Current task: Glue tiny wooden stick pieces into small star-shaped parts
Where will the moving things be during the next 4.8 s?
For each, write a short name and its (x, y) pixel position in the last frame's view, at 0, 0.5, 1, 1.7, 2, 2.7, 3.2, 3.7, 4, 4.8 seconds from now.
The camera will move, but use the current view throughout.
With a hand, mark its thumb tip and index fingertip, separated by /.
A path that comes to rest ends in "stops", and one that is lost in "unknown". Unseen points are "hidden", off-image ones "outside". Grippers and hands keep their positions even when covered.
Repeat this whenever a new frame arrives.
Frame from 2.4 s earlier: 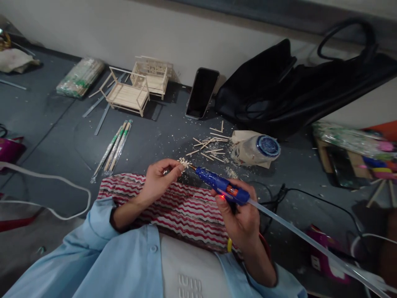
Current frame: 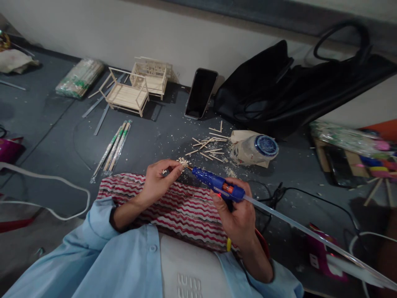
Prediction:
blue hot glue gun: (222, 186) (222, 186) (234, 181) (285, 146) (282, 146) (275, 145) stops
small wooden star-shaped piece: (184, 165) (184, 165) (183, 165) (181, 165) (182, 165) (190, 172) (195, 179) (198, 180) (196, 179) (195, 182)
left hand: (182, 166)/(182, 168) (182, 166)/(182, 169) (182, 165)/(181, 169) (181, 163)/(180, 168) (180, 165)/(180, 168) (185, 175)/(188, 174) (189, 180)/(193, 179) (189, 179)/(194, 174) (193, 180)/(192, 178) (191, 182)/(190, 185)
right hand: (214, 192)/(220, 180) (214, 192)/(220, 180) (223, 188)/(223, 179) (279, 141)/(276, 149) unknown

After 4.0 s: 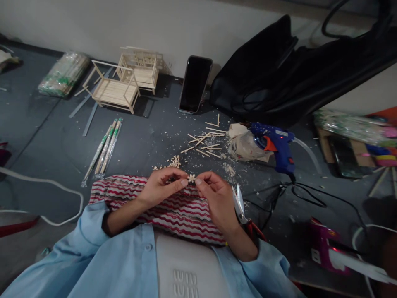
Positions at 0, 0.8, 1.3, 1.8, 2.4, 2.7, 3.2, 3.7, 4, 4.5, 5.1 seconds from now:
left hand: (188, 180)/(187, 178) (186, 181)/(185, 185) (186, 183)/(185, 187) (186, 182)/(184, 187) (186, 178)/(183, 181) (186, 176)/(184, 180) (187, 179)/(184, 178) (187, 178)/(184, 177) (185, 175)/(185, 177) (178, 165)/(172, 173) (182, 174)/(179, 156)
right hand: (195, 178)/(197, 183) (195, 180)/(192, 176) (191, 183)/(189, 181) (190, 183)/(188, 182) (192, 182)/(192, 180) (192, 182)/(191, 181) (190, 182)/(192, 181) (193, 179)/(191, 178) (192, 179)/(193, 181) (197, 176)/(198, 180) (197, 175)/(198, 178)

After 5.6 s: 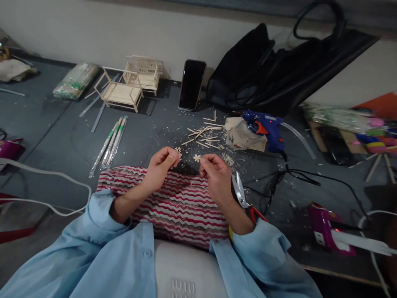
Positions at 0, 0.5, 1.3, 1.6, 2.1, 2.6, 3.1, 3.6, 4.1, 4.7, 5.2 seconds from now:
small wooden star-shaped piece: (197, 158) (196, 159) (192, 163) (191, 164) (190, 164) (190, 163) (190, 163) (189, 162) (186, 161) (186, 164) (188, 164)
left hand: (178, 151)/(174, 162) (182, 161)/(184, 157) (188, 161)/(183, 164) (187, 161)/(183, 165) (187, 160)/(183, 165) (187, 160)/(184, 163) (189, 162)/(186, 163) (187, 159)/(186, 159) (186, 157)/(188, 154) (188, 162)/(184, 160) (189, 163)/(187, 160)
right hand: (201, 158)/(201, 162) (199, 160)/(201, 163) (193, 161)/(193, 166) (192, 163)/(191, 166) (191, 163)/(190, 166) (191, 163)/(190, 165) (191, 163)/(191, 165) (191, 164)/(191, 165) (189, 166)/(190, 164) stops

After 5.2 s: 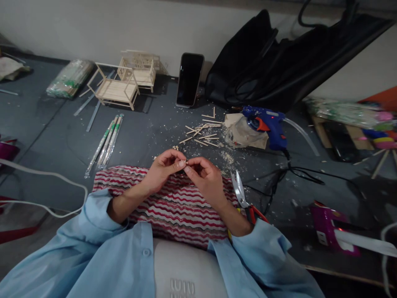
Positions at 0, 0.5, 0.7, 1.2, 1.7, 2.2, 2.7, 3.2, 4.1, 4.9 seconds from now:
left hand: (186, 162)/(184, 159) (180, 154)/(184, 157) (181, 155)/(184, 160) (177, 150)/(181, 157) (186, 161)/(185, 163) (185, 160)/(181, 162) (184, 159)/(187, 156) (188, 162)/(183, 166) (179, 153)/(184, 158) (183, 159)/(183, 160)
right hand: (184, 166)/(185, 166) (187, 166)/(188, 163) (188, 166)/(189, 161) (190, 162)/(191, 162) (186, 164)/(188, 164) (187, 164)/(188, 163) stops

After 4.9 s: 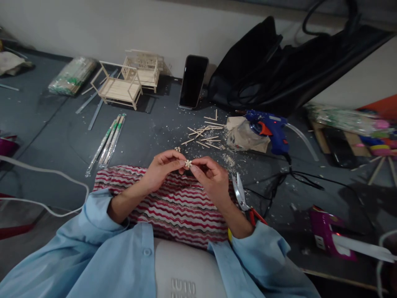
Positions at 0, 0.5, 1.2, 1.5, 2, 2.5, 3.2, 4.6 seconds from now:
small wooden star-shaped piece: (188, 165) (189, 168) (190, 163) (189, 165) (190, 165) (189, 167) (188, 167) (190, 173)
left hand: (186, 161)/(186, 162) (190, 165)/(187, 168) (189, 161)/(187, 165) (189, 163)/(187, 166) (191, 164)/(188, 164) (192, 168)/(188, 166) (190, 167)/(187, 167) (188, 174)/(187, 173)
right hand: (192, 165)/(191, 165) (192, 168)/(191, 170) (190, 166)/(191, 167) (191, 166)/(191, 167) (189, 168)/(192, 166) (189, 169)/(192, 169) (201, 159)/(201, 166) (195, 170)/(195, 171)

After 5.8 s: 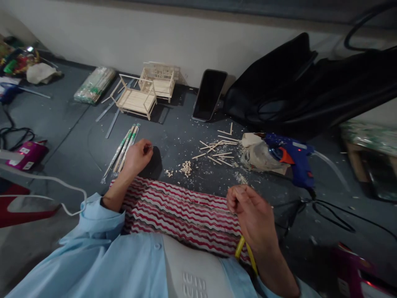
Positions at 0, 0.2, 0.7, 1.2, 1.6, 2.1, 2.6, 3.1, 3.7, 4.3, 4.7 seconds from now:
left hand: (152, 149)/(153, 146) (148, 145)/(149, 143) (161, 161)/(164, 162) (161, 163)/(163, 166) (164, 150)/(166, 147) (166, 144)/(168, 146) stops
right hand: (235, 186)/(233, 200) (233, 189)/(230, 200) (232, 210)/(228, 209) (240, 210)/(233, 207) (212, 188)/(207, 185) (198, 174)/(189, 169) (201, 168)/(189, 166) (202, 166)/(191, 164) (204, 173)/(202, 175) (199, 174)/(188, 171) (199, 178)/(188, 174)

